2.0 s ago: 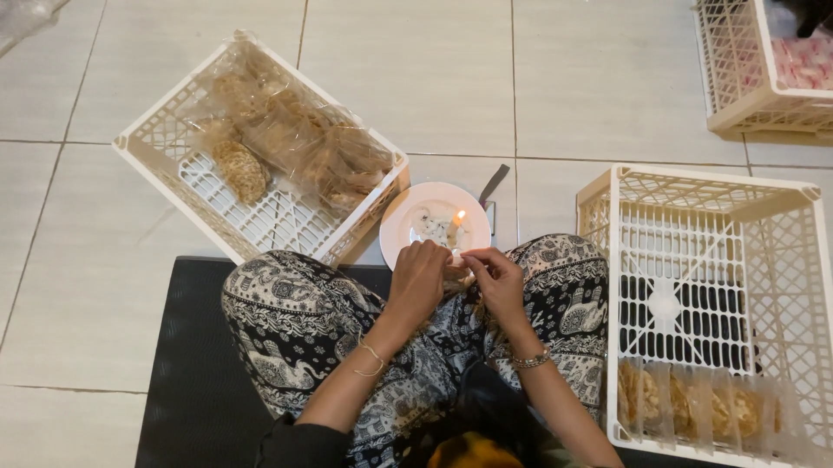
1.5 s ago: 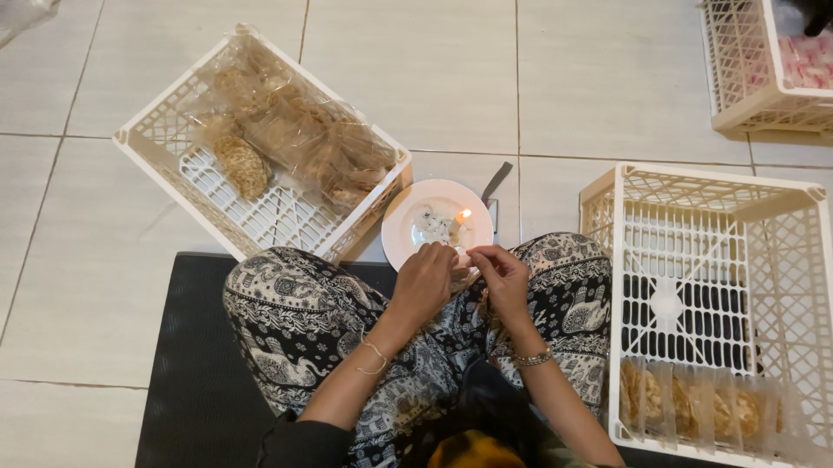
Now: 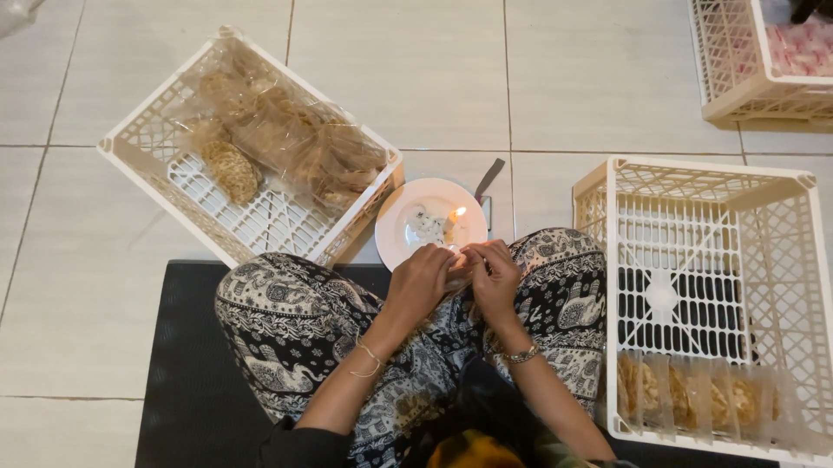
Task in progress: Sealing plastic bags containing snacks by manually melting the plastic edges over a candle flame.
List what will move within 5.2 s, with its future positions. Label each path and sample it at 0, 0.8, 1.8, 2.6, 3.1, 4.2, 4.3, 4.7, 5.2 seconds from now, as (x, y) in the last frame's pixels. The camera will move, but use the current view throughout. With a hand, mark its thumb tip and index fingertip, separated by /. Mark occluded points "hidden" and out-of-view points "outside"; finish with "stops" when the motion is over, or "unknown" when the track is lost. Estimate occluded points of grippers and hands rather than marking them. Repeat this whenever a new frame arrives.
left hand: (454, 259)/(450, 263) (450, 254)/(447, 261) (438, 243)/(437, 258) (427, 243)/(432, 249) (430, 244)/(431, 247) (455, 254)/(451, 257) stops
right hand: (466, 245)/(463, 251) (485, 238)/(481, 243) (487, 236)/(480, 240) (488, 240)/(482, 241) (489, 240)/(483, 242) (483, 246)/(463, 252) (480, 248)/(463, 251) (468, 250)/(462, 251) (474, 240)/(469, 245)

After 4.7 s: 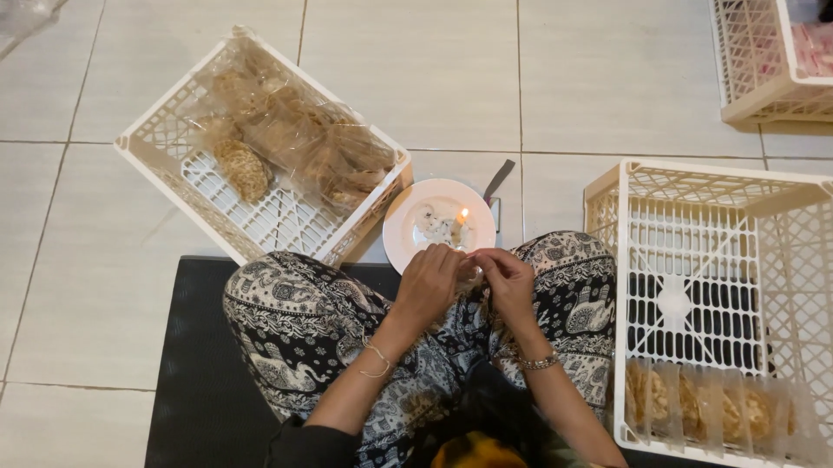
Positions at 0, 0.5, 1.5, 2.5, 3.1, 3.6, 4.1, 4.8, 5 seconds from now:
clear plastic bag of round crackers: (469, 279) (473, 273) (472, 271) (475, 294) (471, 300) (472, 299) stops
left hand: (463, 256)/(463, 258) (462, 254)/(464, 260) (453, 255)/(454, 263) (437, 250)/(442, 268) (469, 259)/(464, 260) (465, 257)/(465, 264) (467, 258)/(466, 265) (462, 255)/(458, 266) (459, 253)/(456, 266)
right hand: (478, 255)/(472, 256) (483, 245)/(478, 250) (498, 239)/(493, 241) (500, 250)/(494, 252) (471, 258)/(471, 248) (483, 253)/(476, 252) (484, 253)/(478, 250) (501, 248)/(496, 249) (501, 248)/(494, 251)

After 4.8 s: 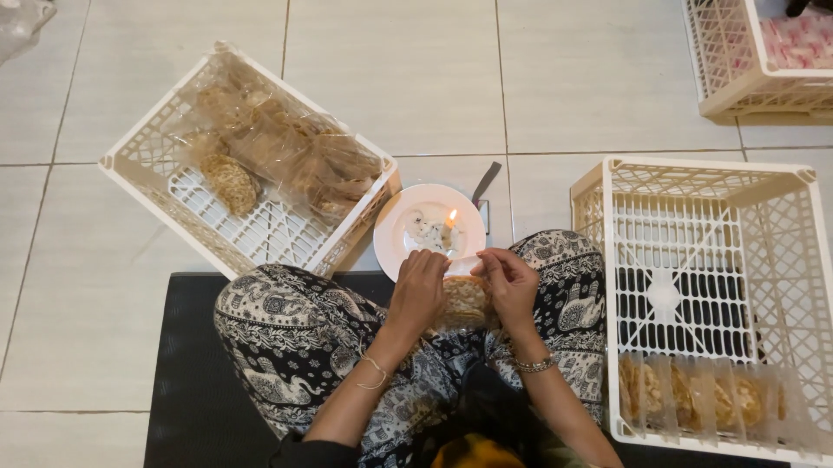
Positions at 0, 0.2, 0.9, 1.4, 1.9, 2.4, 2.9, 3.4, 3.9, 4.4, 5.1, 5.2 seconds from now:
clear plastic bag of round crackers: (462, 296) (462, 296) (460, 293) (462, 292) (462, 289) (451, 282) (452, 284) (451, 285) (460, 293) (454, 286) stops
left hand: (449, 260)/(446, 271) (446, 258)/(444, 271) (437, 255)/(436, 269) (428, 252)/(430, 267) (422, 249)/(428, 265) (402, 241)/(411, 256) (424, 246)/(429, 254) (423, 247)/(428, 238) (457, 261)/(451, 266) (447, 255)/(446, 264) (422, 252)/(420, 247) (427, 254)/(425, 248)
right hand: (488, 251)/(482, 253) (487, 251)/(480, 254) (494, 250)/(487, 250) (497, 247)/(491, 247) (495, 248)/(489, 247) (480, 259)/(471, 260) (489, 255)/(480, 255) (481, 255)/(472, 256) (470, 261)/(463, 260) (463, 269)/(456, 271) (483, 247)/(474, 255) (484, 247)/(476, 253)

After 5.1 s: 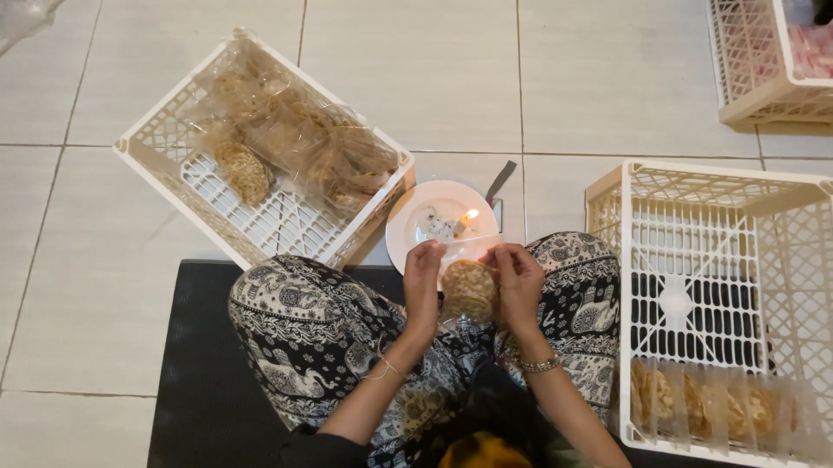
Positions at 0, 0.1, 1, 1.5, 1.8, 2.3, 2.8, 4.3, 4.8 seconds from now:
left hand: (436, 248)/(434, 241) (440, 249)/(438, 243) (421, 243)/(422, 248) (419, 245)/(420, 250) (418, 245)/(419, 250) (419, 245)/(420, 249) (420, 245)/(421, 250) (429, 240)/(431, 246) (434, 240)/(436, 243)
right hand: (497, 245)/(487, 252) (499, 245)/(489, 250) (481, 235)/(474, 238) (479, 237)/(472, 241) (479, 237)/(471, 238) (480, 237)/(472, 238) (483, 238)/(474, 240) (492, 236)/(483, 239) (495, 237)/(485, 238)

